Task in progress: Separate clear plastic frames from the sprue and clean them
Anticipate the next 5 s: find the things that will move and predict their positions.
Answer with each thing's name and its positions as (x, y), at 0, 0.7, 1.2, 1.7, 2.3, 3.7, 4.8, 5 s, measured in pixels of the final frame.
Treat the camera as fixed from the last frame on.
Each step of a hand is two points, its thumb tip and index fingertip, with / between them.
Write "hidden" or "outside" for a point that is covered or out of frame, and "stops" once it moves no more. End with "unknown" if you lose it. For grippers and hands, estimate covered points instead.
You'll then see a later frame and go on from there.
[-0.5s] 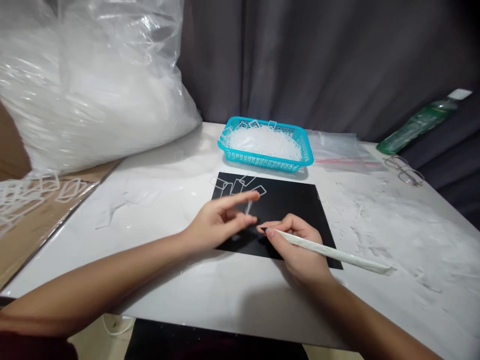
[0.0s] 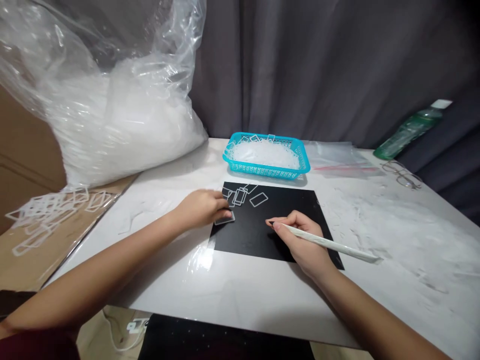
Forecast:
white craft knife: (324, 242) (303, 240) (301, 241) (292, 242) (293, 246) (360, 219) (333, 226) (329, 227)
clear plastic frame: (224, 217) (248, 251) (252, 239) (253, 238) (253, 239) (264, 243) hidden hidden
bunch of clear plastic frames: (242, 195) (242, 195) (242, 195) (242, 195) (242, 195) (242, 195) (252, 176) (271, 141)
left hand: (230, 213)/(227, 209) (239, 259)/(253, 248) (243, 243)/(255, 238) (238, 264)/(252, 257) (238, 266)/(252, 256) (250, 255)/(258, 247) (259, 179)/(260, 179) (279, 146)/(279, 141)
right hand: (274, 223)/(285, 232) (261, 241)/(265, 244) (262, 241)/(258, 239) (260, 251)/(259, 251) (262, 250)/(258, 252) (330, 202)/(331, 203) (312, 206)/(304, 206) (309, 207)/(301, 206)

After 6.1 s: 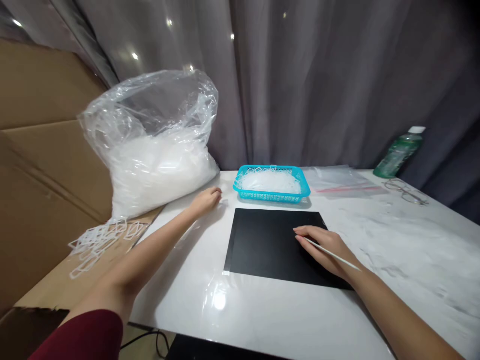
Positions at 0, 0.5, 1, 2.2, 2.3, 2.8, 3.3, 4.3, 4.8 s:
white craft knife: (331, 254) (310, 251) (312, 255) (362, 237) (350, 242) (345, 245) (333, 248) (301, 259) (320, 254)
clear plastic frame: (220, 196) (274, 253) (275, 251) (280, 253) (280, 253) (281, 255) (266, 226) stops
strip of joined clear plastic frames: hidden hidden hidden hidden hidden hidden (189, 221) (261, 265) (272, 257)
left hand: (225, 202)/(225, 199) (265, 263)/(268, 262) (264, 274)/(275, 267) (265, 263)/(272, 261) (266, 257)/(270, 257) (277, 261)/(277, 262) (203, 221)/(200, 218) (268, 251)/(264, 246) (265, 268)/(267, 262)
right hand: (300, 237)/(295, 236) (282, 257)/(282, 258) (284, 264)/(282, 266) (332, 225)/(335, 227) (319, 227)/(321, 230) (314, 225)/(311, 225) (294, 238)/(294, 239) (268, 249)/(284, 248) (286, 240)/(285, 238)

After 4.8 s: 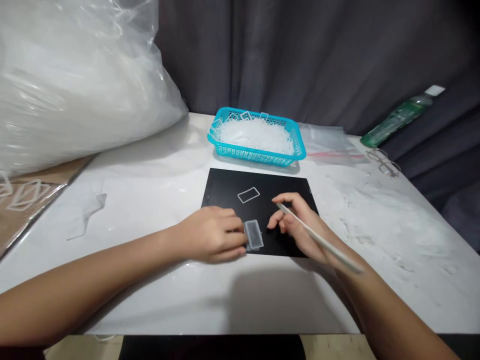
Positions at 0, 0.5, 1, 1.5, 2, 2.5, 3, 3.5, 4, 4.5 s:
white craft knife: (318, 237) (301, 227) (299, 232) (314, 253) (307, 246) (281, 244) (319, 226) (304, 229) (300, 237) (313, 267)
strip of joined clear plastic frames: (253, 235) (250, 236) (248, 234) (245, 237) (247, 248) (242, 239) (250, 236) stops
left hand: (244, 249)/(246, 239) (239, 282)/(259, 252) (236, 282)/(260, 252) (235, 249)/(229, 245) (238, 228)/(234, 238) (231, 242)/(238, 222) (239, 266)/(253, 248) (234, 275)/(256, 252) (235, 274)/(256, 252) (238, 273)/(257, 252)
right hand: (276, 217)/(272, 212) (271, 237)/(273, 240) (268, 246)/(269, 249) (275, 241)/(273, 242) (268, 230)/(286, 232) (261, 238)/(276, 233) (284, 224)/(272, 221) (269, 244)/(260, 242) (266, 250)/(258, 248) (268, 252)/(268, 257)

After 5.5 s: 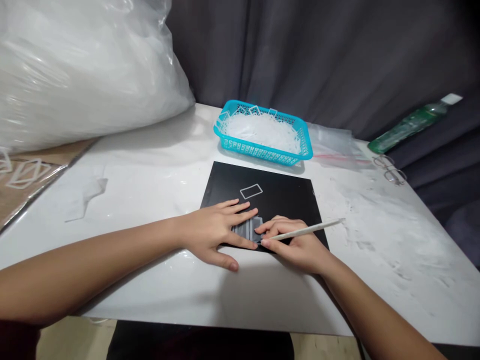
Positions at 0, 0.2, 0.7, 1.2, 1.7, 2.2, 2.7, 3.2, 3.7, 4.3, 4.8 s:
white craft knife: (301, 232) (302, 232) (303, 293) (331, 228) (314, 234) (323, 233) (324, 241) (340, 234) (345, 221) (342, 271) (368, 247)
strip of joined clear plastic frames: (248, 230) (249, 230) (249, 227) (252, 221) (255, 227) (261, 237) (257, 231) (253, 226) (254, 233) (244, 253) (256, 250)
left hand: (236, 272)/(258, 246) (236, 273)/(258, 247) (242, 264)/(261, 244) (251, 247)/(237, 232) (250, 241)/(252, 246) (241, 242)/(243, 247) (247, 238)/(246, 238) (251, 254)/(253, 245) (240, 249)/(206, 240) (256, 215)/(243, 239) (245, 244)/(215, 238)
right hand: (264, 241)/(264, 247) (264, 241)/(264, 247) (267, 238)/(264, 247) (271, 222)/(275, 234) (266, 225)/(264, 234) (272, 228)/(273, 238) (271, 228)/(265, 235) (284, 219)/(283, 229) (294, 212)/(298, 220) (268, 261)/(269, 258) (303, 260)/(300, 257)

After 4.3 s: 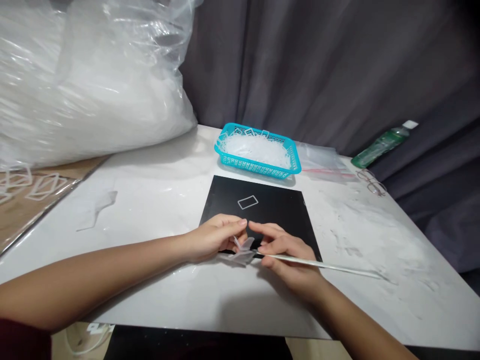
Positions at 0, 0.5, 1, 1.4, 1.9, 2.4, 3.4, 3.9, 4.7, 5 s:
white craft knife: (323, 265) (339, 242) (330, 267) (347, 287) (336, 254) (340, 287) (427, 228) (291, 209) (271, 219) (266, 222)
strip of joined clear plastic frames: (241, 254) (252, 251) (244, 244) (253, 260) (251, 247) (259, 241) (257, 216) (253, 237) (257, 244) (256, 245)
left hand: (252, 220)/(241, 243) (243, 246)/(217, 242) (250, 219)/(241, 241) (249, 247)/(256, 238) (254, 230)/(247, 223) (256, 234)/(246, 226) (241, 214)/(236, 219) (250, 215)/(243, 225) (252, 218)/(239, 231) (253, 224)/(239, 233)
right hand: (263, 261)/(263, 257) (291, 257)/(289, 254) (269, 256)/(266, 256) (275, 269)/(265, 266) (272, 251)/(273, 246) (269, 247)/(267, 245) (359, 204)/(356, 213) (272, 227)/(266, 240) (274, 242)/(285, 259) (268, 248)/(276, 262)

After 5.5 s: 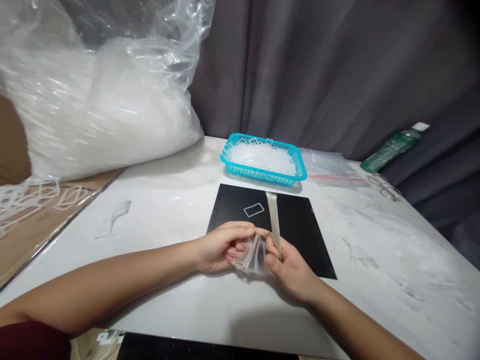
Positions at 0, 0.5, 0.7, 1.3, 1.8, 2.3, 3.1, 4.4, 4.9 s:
white craft knife: (275, 222) (316, 202) (317, 200) (326, 220) (318, 277) (301, 276) (279, 258) (296, 265) (309, 264)
strip of joined clear plastic frames: (253, 256) (269, 244) (270, 243) (259, 249) (252, 245) (252, 246) (255, 238) (255, 231) (256, 236)
left hand: (258, 230)/(244, 240) (244, 230)/(224, 232) (247, 235)/(226, 236) (244, 280)/(248, 268) (237, 245)/(240, 248) (249, 240)/(243, 242) (252, 246)/(250, 248) (240, 258)/(248, 245) (241, 256)/(249, 244)
right hand: (265, 252)/(261, 249) (293, 231)/(318, 234) (292, 232)/(317, 233) (298, 239)/(297, 254) (266, 244)/(256, 240) (259, 240)/(268, 243) (261, 233)/(271, 236) (253, 243)/(255, 247) (263, 249)/(265, 256)

